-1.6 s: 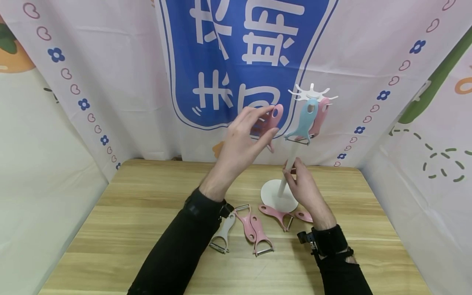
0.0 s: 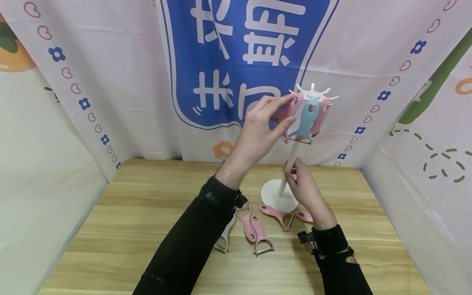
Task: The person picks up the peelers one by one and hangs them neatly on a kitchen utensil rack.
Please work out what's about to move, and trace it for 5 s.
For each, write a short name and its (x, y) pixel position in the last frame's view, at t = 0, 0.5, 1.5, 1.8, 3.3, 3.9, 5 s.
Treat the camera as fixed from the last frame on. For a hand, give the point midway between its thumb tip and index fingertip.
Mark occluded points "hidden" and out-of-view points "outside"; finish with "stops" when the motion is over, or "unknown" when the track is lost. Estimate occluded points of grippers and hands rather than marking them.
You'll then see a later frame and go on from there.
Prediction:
left hand: (287, 109) (286, 112) (269, 129) (260, 138) (241, 188) (236, 206) (223, 222)

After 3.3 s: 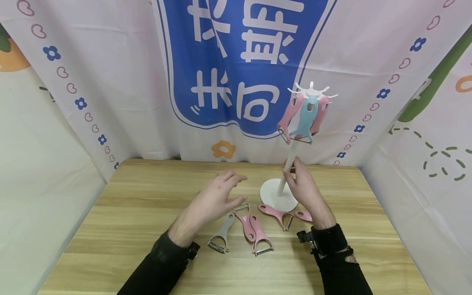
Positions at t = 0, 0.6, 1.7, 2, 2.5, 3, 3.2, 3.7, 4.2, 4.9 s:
white utensil rack: (291, 155) (291, 155) (292, 154) (291, 154) (292, 154) (292, 154) (291, 154) (291, 154) (289, 155) (276, 158)
light gray peeler: (223, 232) (223, 232) (225, 230) (223, 225) (218, 216) (218, 210) (218, 207) (221, 198) (221, 196) (221, 191)
left hand: (240, 188) (235, 206) (222, 222) (219, 220) (213, 216) (214, 210) (215, 206) (218, 196) (218, 193) (217, 190)
right hand: (277, 168) (277, 168) (277, 167) (277, 167) (277, 167) (277, 167) (278, 167) (277, 167) (275, 167) (263, 171)

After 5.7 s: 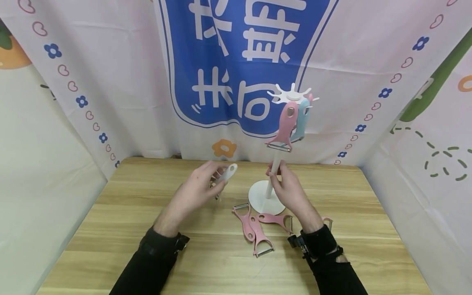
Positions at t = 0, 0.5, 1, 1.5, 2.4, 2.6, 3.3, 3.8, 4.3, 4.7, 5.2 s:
light gray peeler: (226, 177) (230, 160) (235, 144) (241, 133) (256, 116) (261, 115) (270, 119) stops
left hand: (220, 175) (224, 159) (228, 143) (233, 131) (249, 116) (254, 114) (262, 116) (261, 118) (250, 127) (247, 147) (262, 169)
right hand: (263, 171) (262, 171) (262, 171) (263, 171) (262, 171) (262, 171) (262, 171) (262, 171) (263, 171) (268, 170) (284, 163)

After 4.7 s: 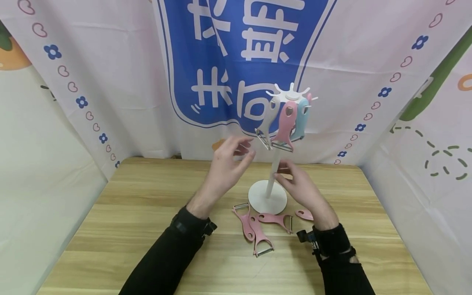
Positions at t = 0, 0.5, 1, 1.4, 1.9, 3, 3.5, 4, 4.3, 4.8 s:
white utensil rack: (277, 156) (277, 156) (276, 156) (277, 156) (258, 147) (215, 147) (212, 156) stops
left hand: (247, 147) (262, 169) (269, 173) (270, 173) (254, 162) (214, 166) (212, 173) stops
right hand: (268, 170) (284, 163) (286, 162) (286, 162) (286, 163) (284, 164) (280, 166) (267, 178) (266, 197) (261, 213)

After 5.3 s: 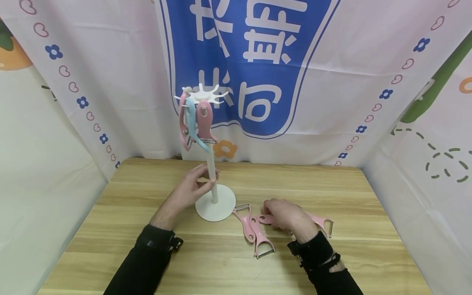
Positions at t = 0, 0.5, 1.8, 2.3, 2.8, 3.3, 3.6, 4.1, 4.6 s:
pink peeler: (271, 220) (271, 213) (269, 175) (264, 175) (265, 165) (260, 150) (257, 139) (249, 125) (242, 112)
right hand: (263, 221) (263, 215) (259, 169) (256, 169) (256, 159) (250, 143) (248, 133) (240, 120) (233, 107)

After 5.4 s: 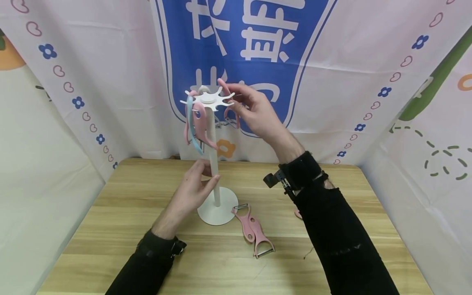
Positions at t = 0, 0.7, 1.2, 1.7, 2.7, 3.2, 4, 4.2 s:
right hand: (219, 97) (215, 102) (217, 106) (239, 110) (261, 148) (273, 162) (285, 185) (289, 191)

